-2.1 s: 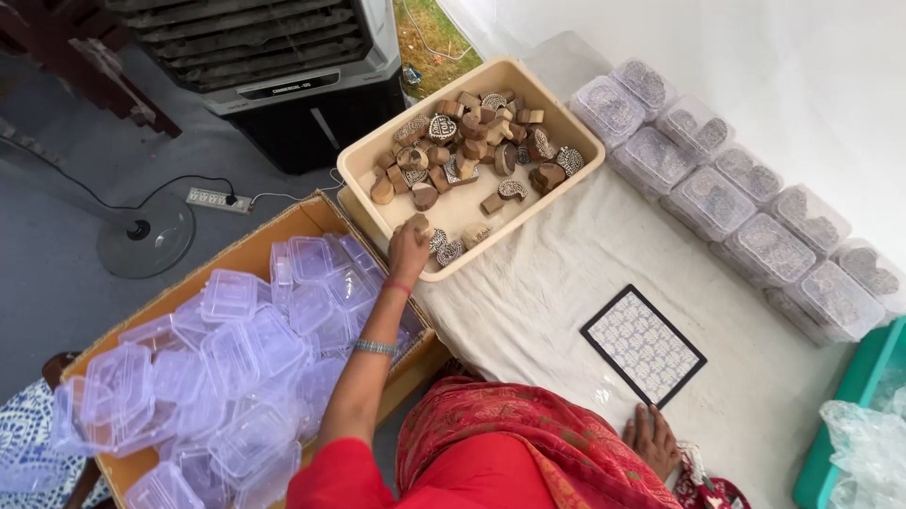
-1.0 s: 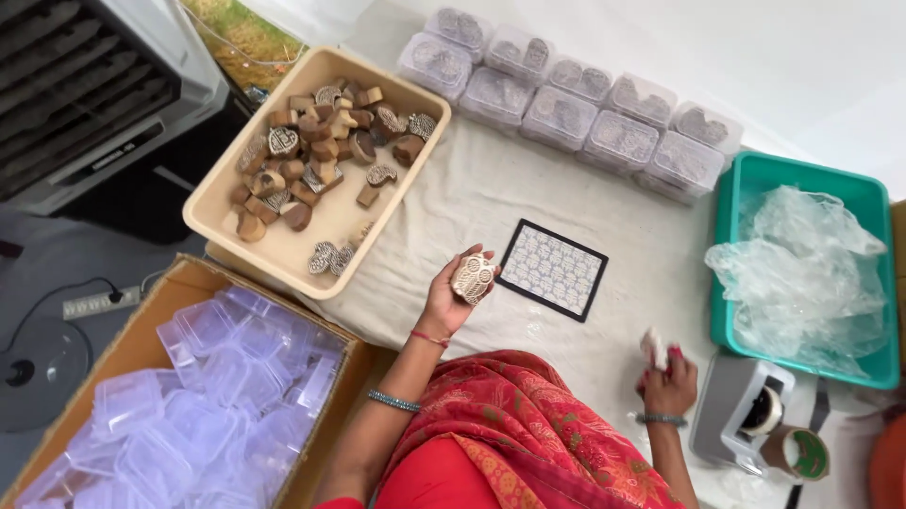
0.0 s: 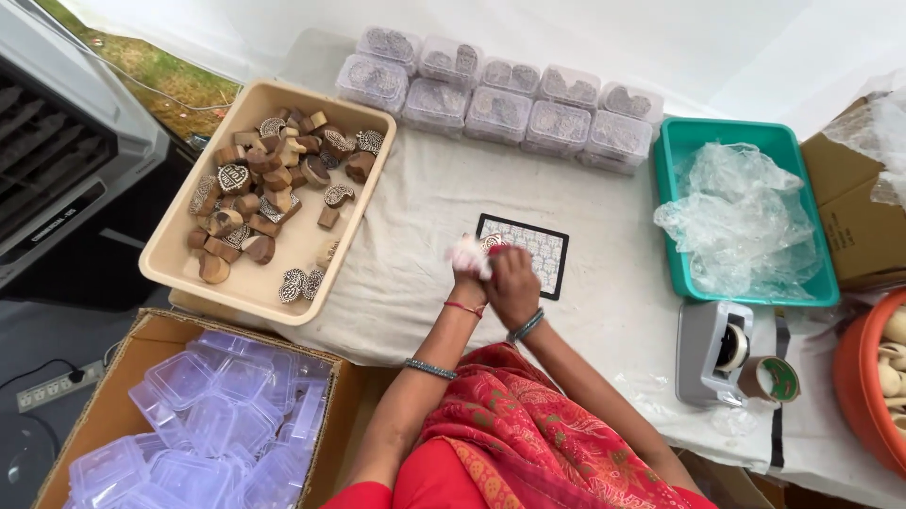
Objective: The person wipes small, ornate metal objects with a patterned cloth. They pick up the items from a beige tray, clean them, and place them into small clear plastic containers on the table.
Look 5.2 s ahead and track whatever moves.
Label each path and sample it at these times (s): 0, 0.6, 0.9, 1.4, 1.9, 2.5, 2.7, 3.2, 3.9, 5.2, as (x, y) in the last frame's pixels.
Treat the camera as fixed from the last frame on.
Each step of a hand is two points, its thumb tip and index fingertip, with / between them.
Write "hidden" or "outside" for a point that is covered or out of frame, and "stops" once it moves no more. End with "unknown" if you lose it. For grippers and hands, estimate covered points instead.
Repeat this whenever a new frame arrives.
owl-shaped carved wooden block: (493, 246) (489, 256) (504, 234) (496, 254) (491, 262) (494, 247) (495, 249) (494, 224) (503, 221) (493, 253)
red and white patterned cloth: (473, 256) (499, 252) (518, 242) (532, 219) (495, 198) (524, 204) (508, 211) (515, 193) (541, 204) (520, 247)
left hand: (466, 232)/(494, 234) (477, 214)/(510, 229) (487, 225)/(511, 219) (479, 220)/(513, 230) (481, 225)/(503, 230) (475, 207)/(513, 229) (483, 205)/(515, 229) (480, 193)/(498, 200) (487, 221)/(496, 221) (483, 251)/(485, 245)
right hand: (496, 269)/(498, 254) (489, 275)/(498, 234) (500, 248)/(516, 259) (524, 220)/(536, 206) (500, 218)/(507, 201) (537, 197)/(525, 195) (504, 223)/(507, 220) (515, 214)/(515, 209) (522, 209)/(517, 211) (508, 249)/(507, 253)

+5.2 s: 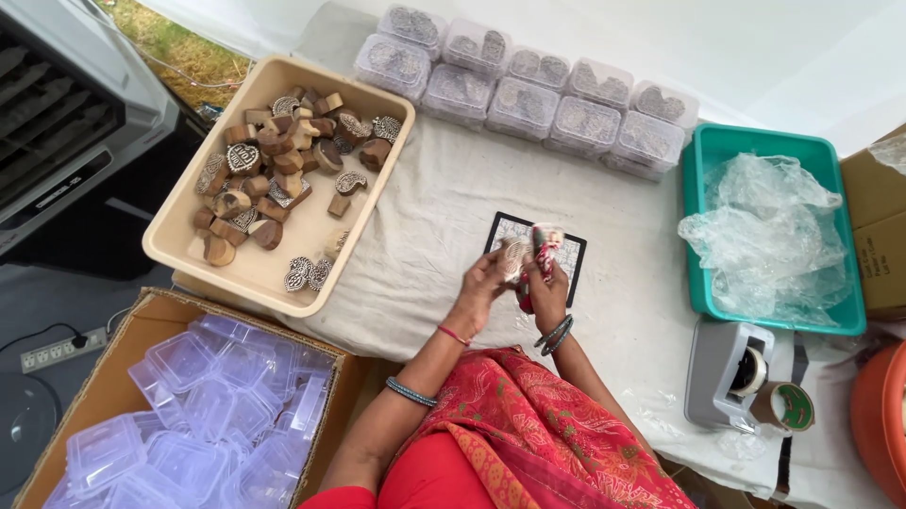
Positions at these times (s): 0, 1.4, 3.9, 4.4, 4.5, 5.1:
owl-shaped carved wooden block: (512, 262) hidden hidden hidden hidden (622, 266)
red and white patterned cloth: (541, 257) (499, 263) (559, 287) (559, 287) (559, 287) (564, 295)
oblong leaf-pattern wooden block: (212, 173) (212, 173) (212, 173) (212, 173) (205, 165) (357, 246)
left hand: (502, 260)/(504, 253) (504, 280)/(476, 234) (243, 217)/(224, 207) (248, 177)/(219, 179) (246, 175)/(223, 179) (355, 234)/(376, 222)
right hand: (528, 259)/(526, 263) (512, 289)/(509, 269) unknown

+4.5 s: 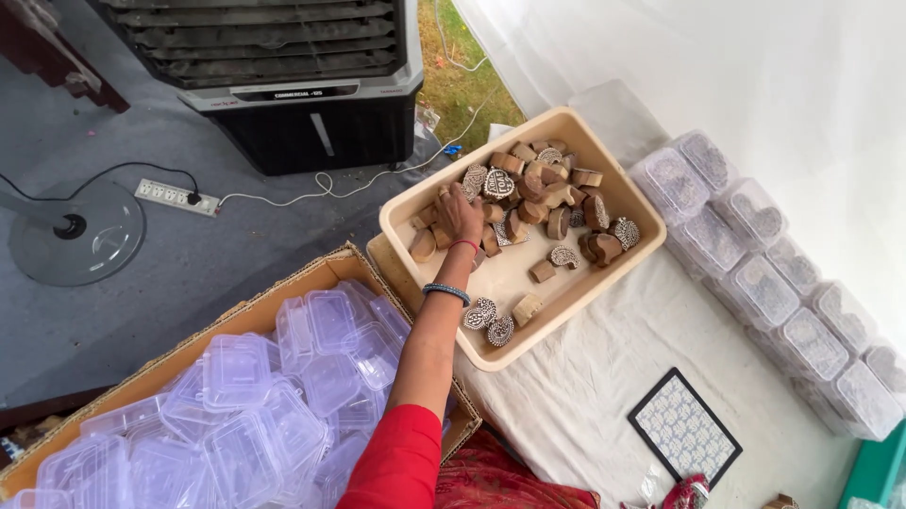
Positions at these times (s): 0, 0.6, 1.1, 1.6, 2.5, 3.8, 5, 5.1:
red and white patterned cloth: (685, 493) outside (706, 475) (685, 480) (705, 493) (693, 505) outside outside
oblong leaf-pattern wooden block: (473, 181) (599, 390) (676, 507) outside outside (690, 473) (515, 304) (491, 292)
left hand: (480, 197)/(458, 187) (582, 355)/(602, 352) (676, 462)/(683, 479) (673, 475)/(681, 479) (689, 469)/(691, 480) (683, 489)/(680, 456) (517, 317)/(506, 297) (493, 301)/(483, 284)

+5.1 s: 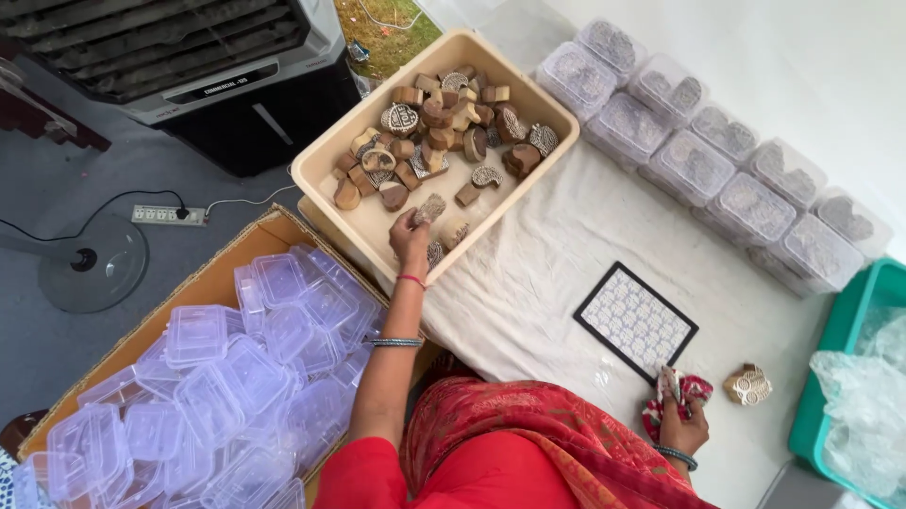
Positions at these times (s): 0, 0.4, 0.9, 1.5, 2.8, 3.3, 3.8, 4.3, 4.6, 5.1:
red and white patterned cloth: (677, 400) (670, 400) (670, 395) (667, 397) (669, 399) (672, 398) (674, 400) (674, 379) (637, 328) (668, 340)
oval carved wooden block: hidden hidden hidden hidden (343, 188) (382, 180) (408, 182) (577, 289) (592, 313) (616, 352)
dark teardrop wooden block: (394, 197) (394, 197) (393, 189) (398, 216) stops
left hand: (429, 219)/(419, 206) (425, 218)/(419, 213) (408, 204)/(392, 184) (388, 181)/(381, 166) (360, 182)/(342, 170) (392, 183)/(374, 176) (391, 174)/(409, 170) (574, 261)/(590, 290) (599, 302)/(607, 315) (618, 327)/(625, 349)
right hand: (670, 391)/(684, 395) (662, 394)/(678, 398) (658, 392)/(675, 395) (653, 395)/(669, 393) (655, 396)/(670, 396) (659, 394)/(672, 394) (660, 396)/(676, 397) (679, 375)/(697, 373) (630, 340)/(647, 334) (655, 352)/(669, 353)

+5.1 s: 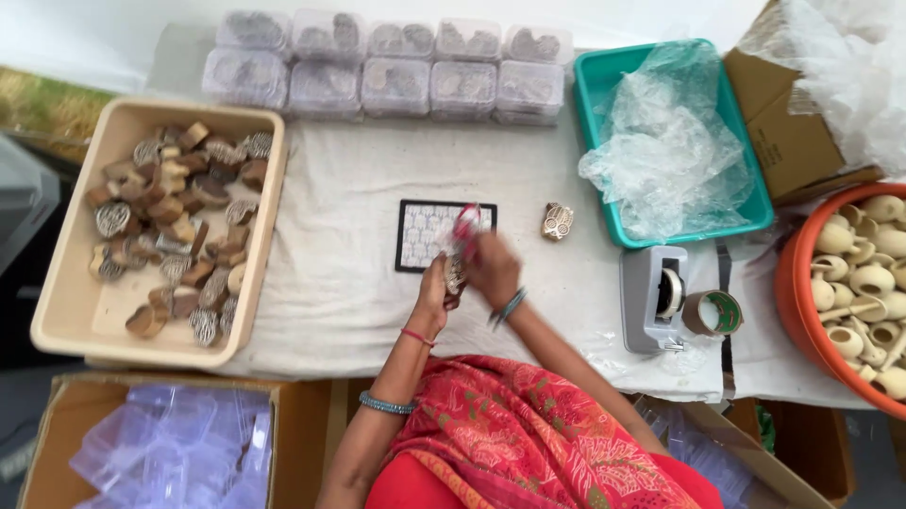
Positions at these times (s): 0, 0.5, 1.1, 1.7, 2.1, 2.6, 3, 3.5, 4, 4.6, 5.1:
red and white patterned cloth: (466, 236) (433, 289) (446, 267) (471, 252) (414, 268) (436, 258) (433, 254) (453, 286) (471, 262) (443, 264) (444, 274)
oval carved wooden block: (453, 273) (446, 282) (436, 249) (438, 256) (437, 265) (442, 249) (449, 251) (458, 269) (444, 244) (450, 255) (452, 270)
left hand: (439, 252)/(458, 264) (429, 247)/(467, 258) (429, 248)/(436, 225) (426, 250)/(439, 238) (421, 241)/(448, 249) (417, 234)/(434, 245) (455, 260)/(439, 224) (475, 300)/(458, 241) (453, 266)/(446, 225) (471, 274)/(449, 231) (460, 289)/(446, 224)
right hand: (465, 253)/(474, 245) (471, 300)/(450, 260) (485, 253)/(486, 240) (505, 245)/(502, 231) (452, 249)/(452, 244) (471, 251)/(470, 239) (471, 233)/(462, 229) (483, 243)/(454, 248) (517, 235)/(501, 231) (473, 268)/(476, 235) (477, 269)/(476, 250)

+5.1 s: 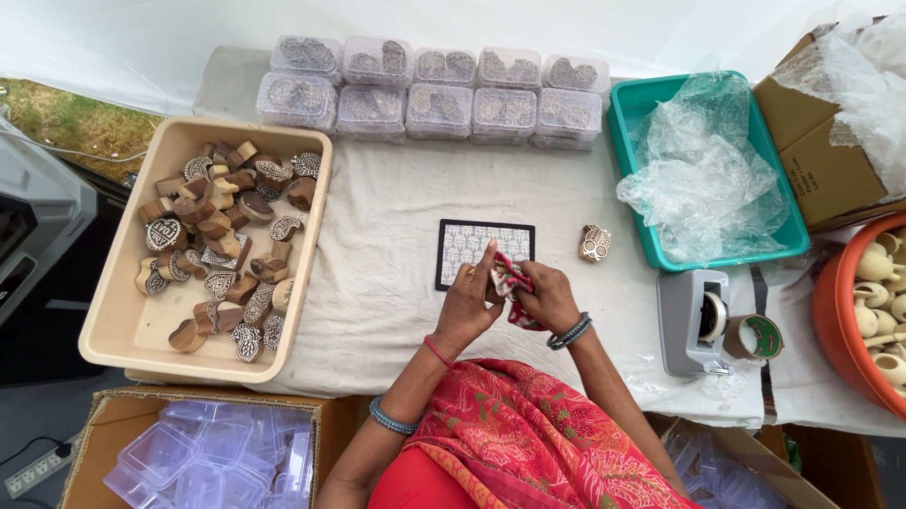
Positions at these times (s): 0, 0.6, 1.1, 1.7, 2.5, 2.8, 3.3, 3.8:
red and white patterned cloth: (515, 287) (512, 282) (495, 284) (514, 274) (501, 293) (512, 265) (528, 306) (538, 316)
oval carved wooden block: (494, 286) (495, 286) (484, 278) (472, 269) (483, 272) (486, 270) (486, 271) (555, 236)
left hand: (500, 304)/(490, 240) (500, 294)/(484, 239) (478, 269)/(489, 266) (455, 253)/(480, 247) (471, 261)/(477, 256) (488, 270)/(484, 255) (472, 262)/(476, 253) (546, 398)/(550, 353)
right hand: (517, 285)/(515, 266) (516, 275)/(514, 255) (499, 283)/(502, 251) (521, 257)/(519, 247) (499, 287)/(502, 270) (506, 294)/(510, 261) (517, 305)/(525, 265) (536, 245)/(559, 232)

